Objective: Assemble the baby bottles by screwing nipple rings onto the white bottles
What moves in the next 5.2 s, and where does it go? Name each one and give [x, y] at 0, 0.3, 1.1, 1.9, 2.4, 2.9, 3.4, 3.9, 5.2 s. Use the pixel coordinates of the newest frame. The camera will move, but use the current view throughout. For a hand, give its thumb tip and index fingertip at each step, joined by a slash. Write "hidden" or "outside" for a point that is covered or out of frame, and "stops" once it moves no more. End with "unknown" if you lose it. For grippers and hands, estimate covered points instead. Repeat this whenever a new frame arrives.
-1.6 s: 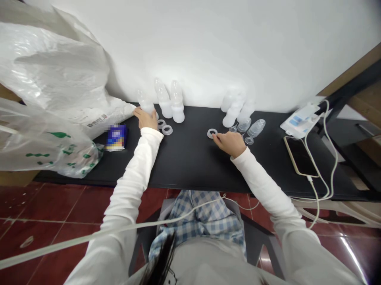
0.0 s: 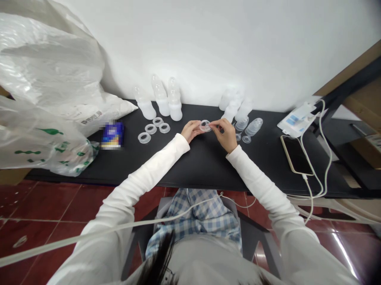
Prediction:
clear silicone nipple: [205, 123] [207, 128] [206, 132] [206, 133] [206, 134] [207, 130] stops
left hand: [201, 121]/[199, 123] [208, 124]/[203, 126] [209, 126]/[205, 126] [207, 129]/[203, 130] [207, 129]/[202, 130] [209, 129]/[203, 126] [208, 131]/[203, 127] [208, 130]/[203, 128] [208, 127]/[204, 123]
right hand: [211, 124]/[208, 126] [210, 125]/[209, 124] [207, 126]/[207, 130] [205, 127]/[208, 132] [205, 128]/[209, 133] [206, 129]/[209, 129] [204, 130]/[212, 131] [205, 129]/[213, 130] [211, 123]/[209, 125]

